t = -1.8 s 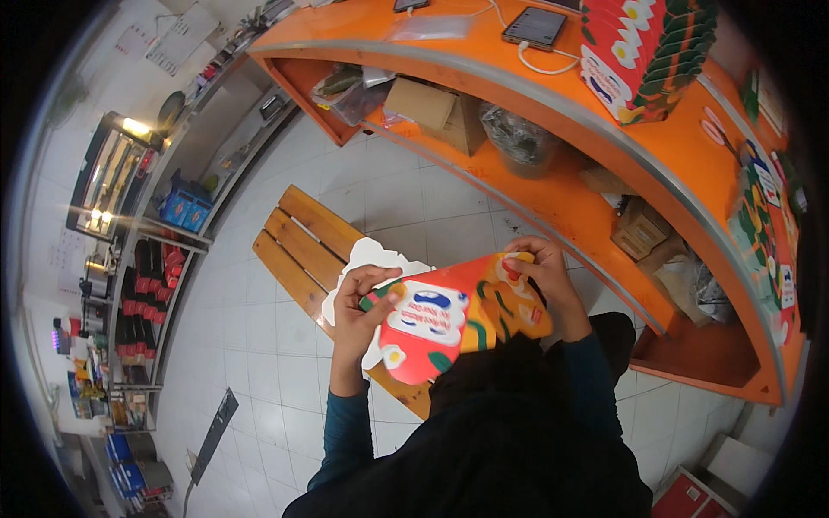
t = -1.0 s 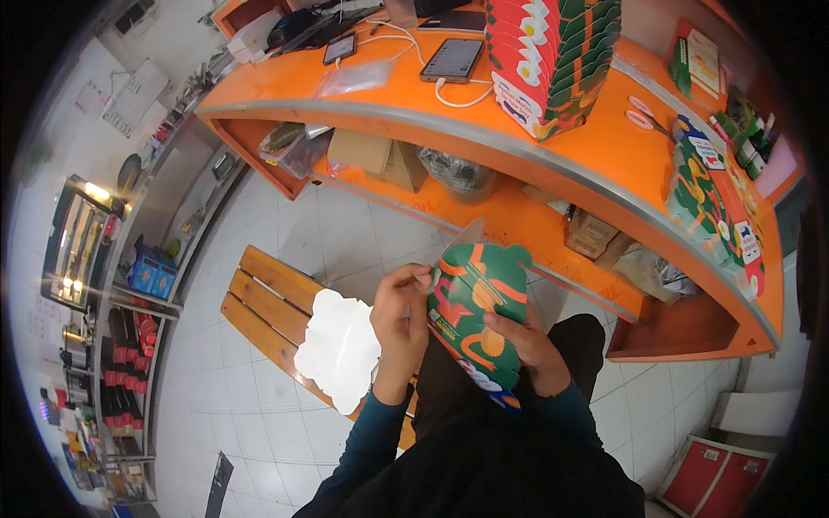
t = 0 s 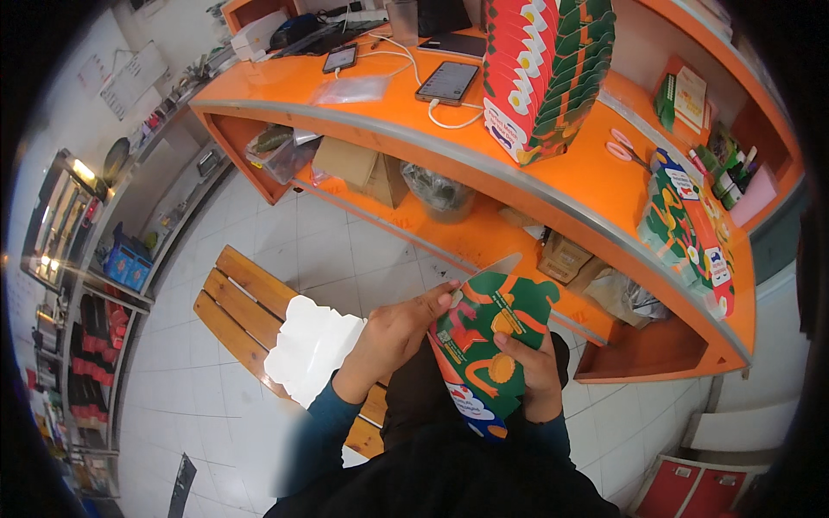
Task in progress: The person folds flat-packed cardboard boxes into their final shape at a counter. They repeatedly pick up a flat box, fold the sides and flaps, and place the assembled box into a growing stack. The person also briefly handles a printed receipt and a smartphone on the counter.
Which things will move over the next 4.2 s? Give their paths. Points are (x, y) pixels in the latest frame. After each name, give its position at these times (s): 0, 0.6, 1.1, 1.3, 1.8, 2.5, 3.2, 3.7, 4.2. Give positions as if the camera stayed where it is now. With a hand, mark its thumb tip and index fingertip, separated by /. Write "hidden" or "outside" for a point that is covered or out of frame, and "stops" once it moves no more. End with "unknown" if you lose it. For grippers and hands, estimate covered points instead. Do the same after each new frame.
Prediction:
colorful printed takeaway box: (490, 339) (481, 338) (385, 329) (329, 337) (298, 356) (316, 333) (410, 284) (488, 292) (503, 273)
stack of flat white box blanks: (315, 350) (315, 350) (315, 350) (315, 350) (315, 350) (315, 350) (311, 357) (358, 350) (449, 363)
left hand: (438, 314)/(447, 297) (443, 319)/(428, 271) (397, 375)/(380, 340) (356, 380)/(334, 358) (317, 391)/(302, 384) (314, 366)/(307, 376) (375, 351)/(350, 320) (383, 378)/(379, 358) (488, 415)/(491, 383)
right hand: (499, 335)/(499, 305) (488, 327)/(487, 299) (404, 288)/(387, 280) (345, 310)/(331, 306) (316, 363)/(305, 332) (333, 338)/(331, 313) (426, 287)/(421, 272) (507, 291)/(508, 274) (524, 268)/(519, 249)

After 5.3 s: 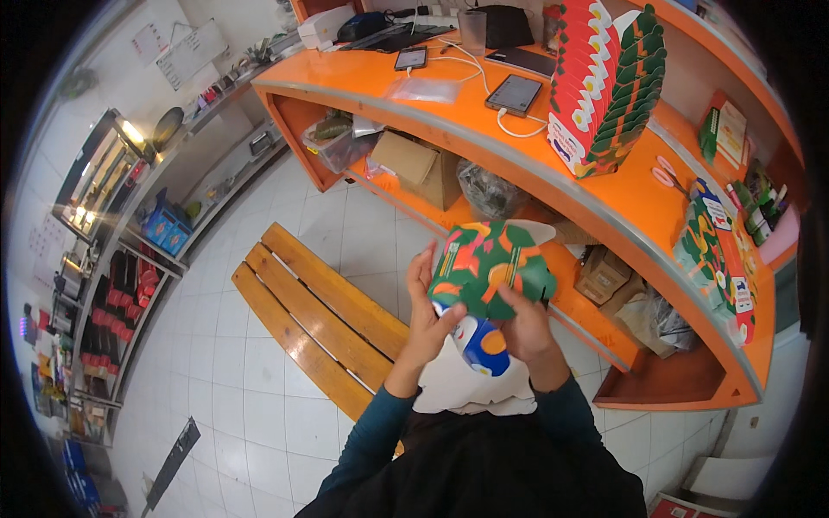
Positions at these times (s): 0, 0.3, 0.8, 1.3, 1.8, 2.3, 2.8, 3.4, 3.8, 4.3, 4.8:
colorful printed takeaway box: (490, 285) (476, 299) (489, 282) (473, 310) (490, 317) (491, 312) (497, 309) (492, 276) (490, 279) (494, 273) (504, 264)
left hand: (463, 302)/(440, 254) (442, 288)/(439, 267) (485, 360)/(483, 296) (436, 282)/(432, 278) (435, 307)/(461, 298) (462, 311)/(448, 293) (462, 311)/(448, 269) (487, 344)/(489, 307) (480, 333)/(480, 307) (473, 305)/(461, 312) (474, 296)/(460, 275)
right hand: (502, 283)/(485, 265) (527, 307)/(468, 293) (504, 264)/(483, 254) (478, 345)/(470, 300) (502, 308)/(494, 289) (498, 316)/(489, 304) (502, 315)/(491, 301) (509, 274)/(497, 258) (505, 288)/(488, 270) (497, 295)/(501, 266) (521, 275)/(500, 262)

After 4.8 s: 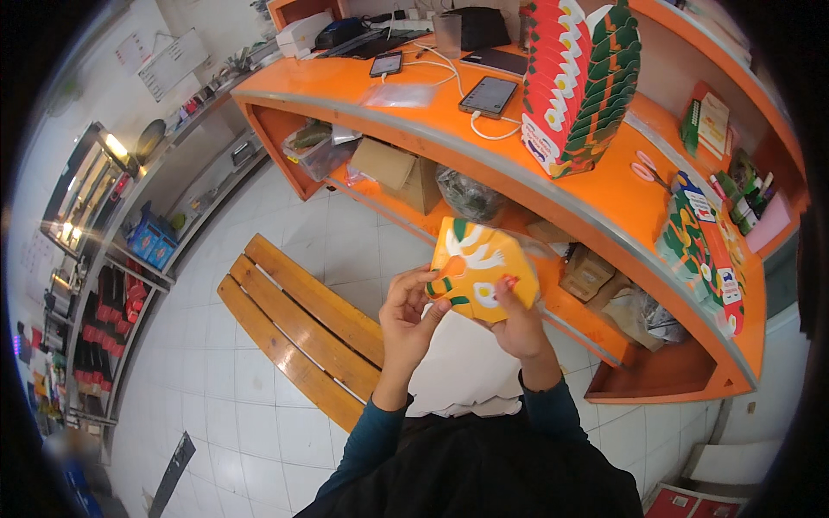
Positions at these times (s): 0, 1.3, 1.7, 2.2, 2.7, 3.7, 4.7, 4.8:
colorful printed takeaway box: (479, 269) outside (618, 10) (619, 36) (633, 18) (645, 30) (645, 38) (643, 38)
stack of flat white box blanks: (464, 368) (464, 368) (464, 368) (401, 307) (412, 303) (418, 307) stops
stack of nested colorful boxes: (579, 85) (595, 108) (608, 104) (612, 114) (619, 99) (626, 99) (609, 99) (611, 99)
left hand: (451, 303)/(436, 283) outside (601, 17)/outside (629, 42)/outside outside (716, 49)/(663, 49) (698, 56)/(642, 63) (697, 40)/(640, 43)
right hand: (497, 280)/(475, 267) (610, 168)/(626, 109) (609, 164)/(628, 122) (418, 362)/(416, 334) (418, 347)/(418, 331) stops

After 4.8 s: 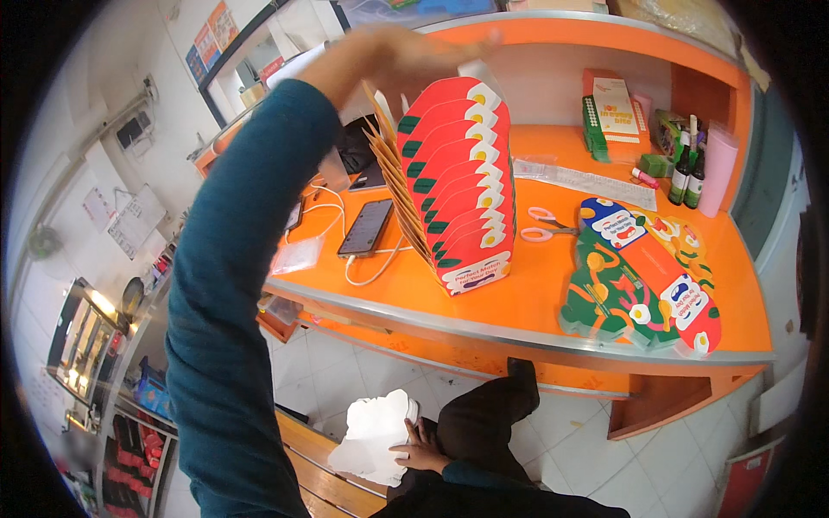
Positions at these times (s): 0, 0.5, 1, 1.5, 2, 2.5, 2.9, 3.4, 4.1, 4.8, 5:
colorful printed takeaway box: (447, 96) (426, 100) hidden hidden hidden hidden hidden hidden hidden hidden hidden
stack of flat white box blanks: (376, 438) (371, 438) (371, 440) (384, 450) (479, 473) (452, 513) stops
colorful printed takeaway box: hidden hidden hidden hidden hidden (504, 464) (462, 442) (498, 440) (411, 413) (428, 435) (419, 463)
stack of nested colorful boxes: (451, 188) (431, 199) (408, 250) stops
left hand: (495, 46)/(458, 98) (407, 105)/(386, 87) (345, 461)/(332, 456) (382, 472)/(374, 463) (441, 483)/(419, 454) (460, 502)/(471, 479) (458, 465)/(441, 419) (459, 456)/(457, 443) (417, 497)/(400, 483) (418, 479)/(385, 438) (409, 491)/(370, 423)
right hand: (396, 463)/(391, 449) (399, 463)/(394, 449) (405, 466)/(399, 452) (430, 455)/(454, 416) (554, 440)/(567, 418) (490, 509)/(508, 459) (505, 489)/(490, 470) (515, 480)/(516, 431) (440, 456)/(446, 425) (443, 474)/(439, 446) (439, 495)/(434, 463)

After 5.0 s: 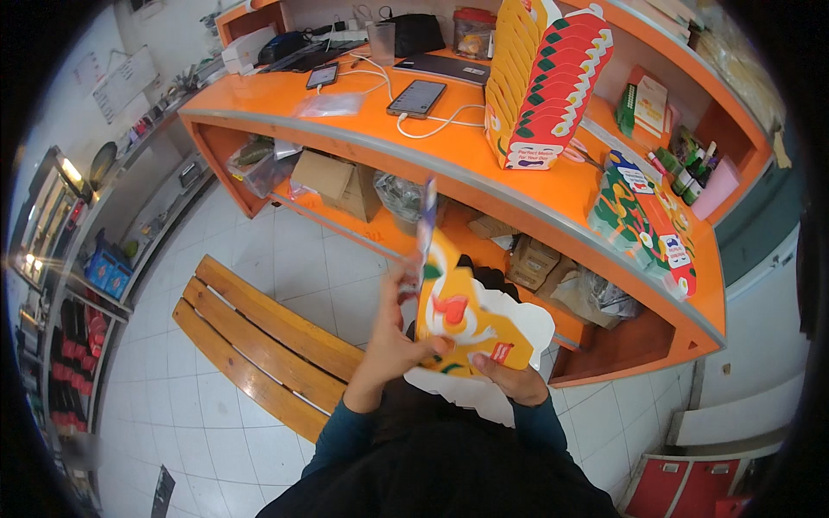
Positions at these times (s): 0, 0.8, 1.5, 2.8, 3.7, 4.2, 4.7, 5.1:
colorful printed takeaway box: (464, 311) (488, 334) (512, 346) (481, 351) (475, 313) (484, 306) (494, 303) (501, 313)
left hand: (455, 339)/(417, 261) (458, 330)/(462, 307) (471, 355)/(485, 341) (463, 357)/(475, 308) (460, 380)/(464, 359) (461, 350)/(447, 345) (464, 340)/(451, 345) (470, 341)/(455, 304)
right hand: (478, 351)/(469, 318) (495, 361)/(489, 325) (520, 369)/(514, 327) (487, 398)/(475, 362) (492, 341)/(489, 311) (480, 344)/(482, 332) (517, 341)/(502, 323) (510, 351)/(496, 318)

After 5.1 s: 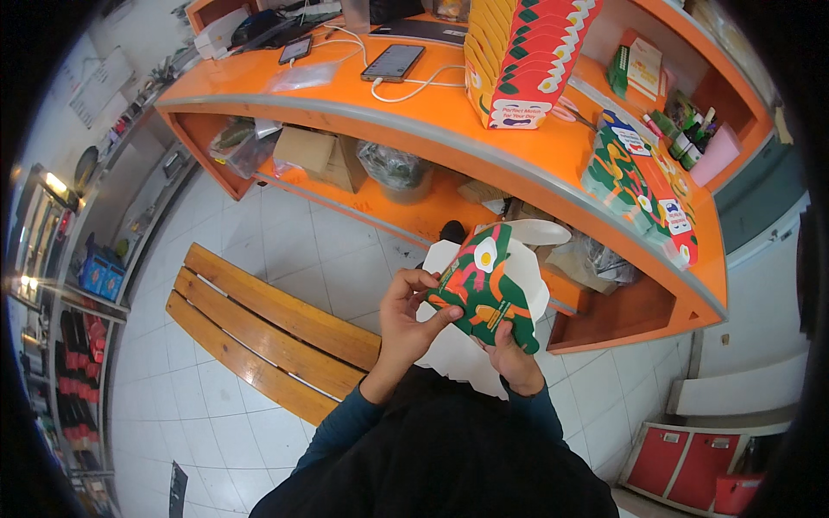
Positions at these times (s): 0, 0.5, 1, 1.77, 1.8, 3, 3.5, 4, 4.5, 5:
colorful printed takeaway box: (490, 282) (483, 313) (481, 297) (486, 317) (487, 317) (501, 313) (499, 317) (478, 93) outside outside
stack of nested colorful boxes: (526, 60) (526, 60) (526, 60) (526, 60) (526, 60) (526, 60) (526, 60) (526, 60) (509, 39) (495, 45)
left hand: (457, 314)/(439, 275) (476, 347)/(475, 264) (468, 316)/(443, 264) (447, 305)/(457, 277) (447, 305)/(459, 281) (458, 309)/(470, 272) (458, 359)/(486, 271) (473, 189)/(451, 108) outside outside
right hand: (501, 324)/(485, 288) (489, 343)/(480, 309) (490, 326)/(487, 292) (495, 327)/(486, 301) (496, 326)/(487, 300) (507, 326)/(496, 294) (481, 363)/(452, 343) (503, 214)/(585, 74) (543, 70)/(559, 45) (492, 88)/(561, 39)

